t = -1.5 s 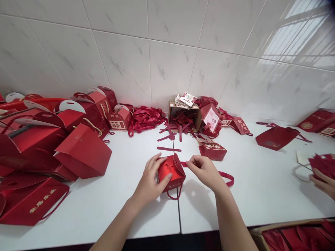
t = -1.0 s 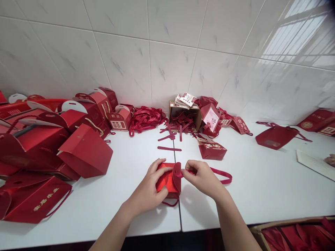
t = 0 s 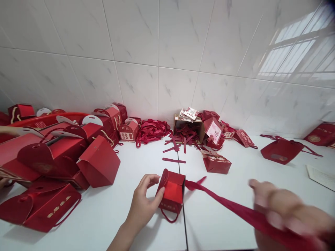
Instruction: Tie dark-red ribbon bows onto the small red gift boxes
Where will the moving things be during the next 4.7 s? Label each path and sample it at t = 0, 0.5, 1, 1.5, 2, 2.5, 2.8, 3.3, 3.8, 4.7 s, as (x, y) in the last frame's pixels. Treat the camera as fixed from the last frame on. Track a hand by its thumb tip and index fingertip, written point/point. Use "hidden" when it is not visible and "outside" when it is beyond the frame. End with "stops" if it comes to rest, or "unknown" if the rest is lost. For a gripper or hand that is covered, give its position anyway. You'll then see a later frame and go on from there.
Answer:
small red gift box with cord handle: (172, 191) (170, 196) (172, 198) (173, 193) stops
long dark-red ribbon: (230, 206) (176, 181) (161, 181) (170, 181) (174, 182) stops
left hand: (161, 188)/(161, 182) (154, 183)/(149, 178) (158, 176)/(158, 184) (137, 189)/(135, 196) (154, 171)/(159, 168) (150, 170)/(154, 163) (153, 171)/(156, 166) (149, 166)/(146, 172) (159, 176)/(156, 177) (149, 178)/(151, 173)
right hand: (267, 210)/(274, 214) (166, 176)/(165, 182) (164, 176)/(162, 180) (196, 194)/(191, 206) (202, 181)/(198, 177) unknown

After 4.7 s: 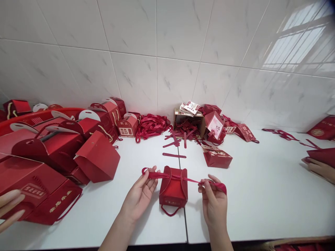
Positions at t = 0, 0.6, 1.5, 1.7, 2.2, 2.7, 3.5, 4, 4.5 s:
long dark-red ribbon: (174, 177) (174, 179) (176, 179) (173, 181) (175, 135) (174, 147) (174, 177) (173, 180) (174, 180)
left hand: (149, 174)/(150, 168) (145, 176)/(150, 169) (155, 137)/(159, 138) (161, 132)/(168, 139) (175, 136)/(176, 146) (177, 149)/(176, 157) (125, 185)/(124, 180) (159, 177)/(156, 174) (165, 178)/(159, 180)
right hand: (207, 181)/(210, 175) (208, 182)/(206, 183) (222, 141)/(214, 139) (215, 136)/(203, 137) (186, 131)/(182, 131) (182, 143)/(176, 146) (232, 179)/(230, 178) (192, 177)/(189, 169) (184, 181)/(183, 173)

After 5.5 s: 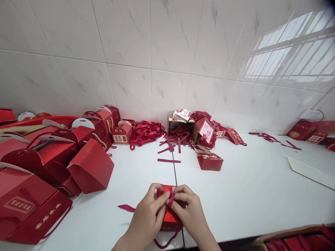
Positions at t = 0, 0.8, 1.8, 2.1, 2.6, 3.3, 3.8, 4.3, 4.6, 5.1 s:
small red gift box with cord handle: (170, 211) (175, 215) (170, 207) (169, 205) (171, 208) (225, 184) (258, 152) stops
long dark-red ribbon: (171, 197) (174, 198) (171, 192) (171, 196) (172, 201) (232, 176) (263, 142) stops
red tapered gift box with window: (92, 167) (92, 167) (92, 167) (92, 167) (92, 167) (92, 167) (92, 167) (115, 168) (163, 189) (168, 222)
left hand: (163, 201)/(173, 196) (169, 198)/(176, 204) (163, 197)/(157, 204) (157, 194)/(151, 203) (154, 199)/(148, 207) (157, 193)/(159, 180) (122, 166)/(106, 154) (114, 170)/(95, 158) (169, 209)/(166, 185) (155, 189)/(155, 173)
right hand: (170, 200)/(167, 205) (178, 207)/(175, 207) (186, 193)/(188, 195) (189, 195)/(192, 196) (194, 202)/(189, 202) (228, 195)/(245, 183) (194, 204)/(195, 192) (180, 205)/(179, 193) (165, 205)/(171, 179) (183, 202)/(183, 186)

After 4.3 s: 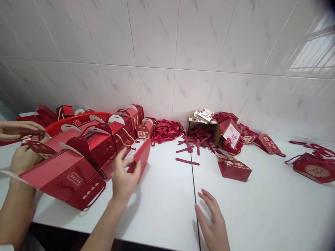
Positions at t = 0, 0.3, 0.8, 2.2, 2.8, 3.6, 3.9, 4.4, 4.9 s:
red tapered gift box with window: (139, 160) (181, 187) (185, 221) (161, 168) (161, 172) stops
short dark-red handle strap: (187, 162) (187, 162) (187, 162) (184, 148) (178, 188) (181, 226) (170, 233) (173, 216) (170, 217)
small gold fastener: hidden hidden hidden hidden (180, 187) (177, 211) (176, 218) (177, 204) (173, 201)
left hand: (139, 162)/(125, 149) (187, 210)/(186, 185) (175, 186)/(175, 171) (156, 168)/(156, 169) (173, 192)/(173, 186) (174, 210)/(176, 214) (177, 215)/(178, 218) (175, 202)/(175, 206) (173, 197)/(173, 201)
right hand: (198, 207)/(198, 195) (184, 204)/(190, 180) (203, 206)/(203, 190) (186, 153)/(185, 153) (188, 196)/(180, 193) (180, 212)/(179, 202) (177, 220)/(173, 210) (179, 208)/(177, 210) (177, 205)/(174, 203)

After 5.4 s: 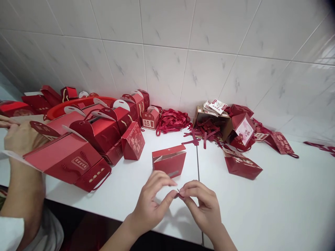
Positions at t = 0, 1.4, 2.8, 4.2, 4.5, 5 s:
red tapered gift box with window: (169, 161) (173, 175) (191, 208) (185, 209) (180, 202) (183, 221)
short dark-red handle strap: (178, 196) (171, 166) (174, 222) (173, 223) (176, 222) (175, 215)
small gold fastener: (178, 191) (174, 163) (190, 220) (183, 213) (183, 213) (188, 211)
left hand: (171, 188)/(173, 184) (166, 172)/(164, 161) (178, 215)/(188, 213) (169, 216)/(186, 219) (171, 212)/(187, 218) (177, 213)/(186, 216)
right hand: (185, 194)/(180, 197) (178, 165)/(183, 161) (195, 220)/(201, 226) (187, 224)/(185, 213) (188, 220)/(182, 218) (191, 218)/(185, 212)

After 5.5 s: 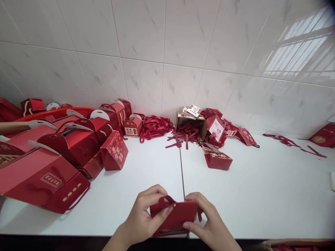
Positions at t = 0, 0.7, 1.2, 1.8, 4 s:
red tapered gift box with window: (174, 217) (197, 163) (205, 158) (229, 159) (238, 158)
short dark-red handle strap: (166, 202) (200, 144) (210, 140) (239, 143) (245, 143)
small gold fastener: (174, 205) (201, 151) (210, 148) (238, 150) (244, 147)
red gift box with gold pattern: (115, 151) (115, 151) (115, 151) (115, 151) (173, 199)
left hand: (169, 205)/(172, 207) (167, 215)/(173, 195) (167, 222)/(175, 203) (157, 201)/(160, 182) unknown
right hand: (185, 223)/(184, 202) (200, 168)/(207, 166) (207, 163)/(216, 164) (228, 163)/(239, 167) (191, 184)/(185, 189)

